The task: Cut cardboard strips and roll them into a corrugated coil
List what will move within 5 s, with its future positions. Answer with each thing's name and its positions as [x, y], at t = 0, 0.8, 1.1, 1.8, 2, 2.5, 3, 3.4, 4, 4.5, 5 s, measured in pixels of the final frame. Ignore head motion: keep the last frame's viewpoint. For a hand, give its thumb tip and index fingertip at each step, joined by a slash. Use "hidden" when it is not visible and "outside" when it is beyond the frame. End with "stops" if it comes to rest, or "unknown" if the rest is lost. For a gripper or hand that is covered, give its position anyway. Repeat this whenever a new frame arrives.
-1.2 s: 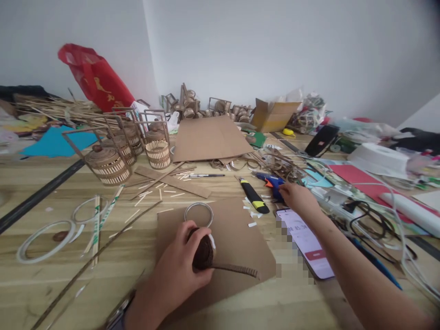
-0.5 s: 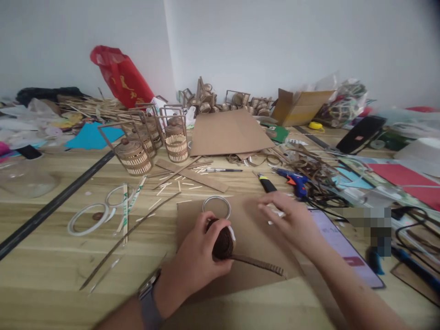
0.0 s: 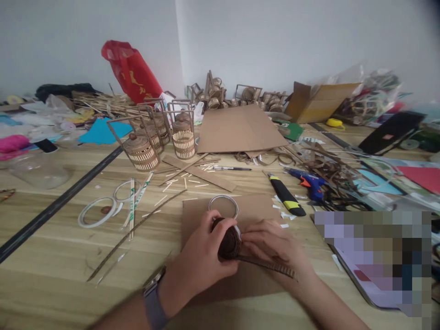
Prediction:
left hand: [226, 257]/[236, 223] [228, 259]/[238, 226] [226, 261]/[239, 228] [230, 264]/[240, 230] [230, 264]/[239, 229] [229, 263]/[239, 226] [229, 267]/[240, 229] [229, 268]/[240, 231] [228, 266]/[240, 229] [230, 268]/[241, 229] [227, 265]/[241, 228]
right hand: [248, 238]/[240, 241] [244, 241]/[244, 245] [245, 240]/[244, 245] [250, 242]/[244, 247] [251, 241]/[244, 246] [249, 237]/[244, 243] [250, 241]/[245, 245] [250, 239]/[245, 247] [251, 238]/[245, 246] [255, 237]/[249, 249] [254, 237]/[249, 248]

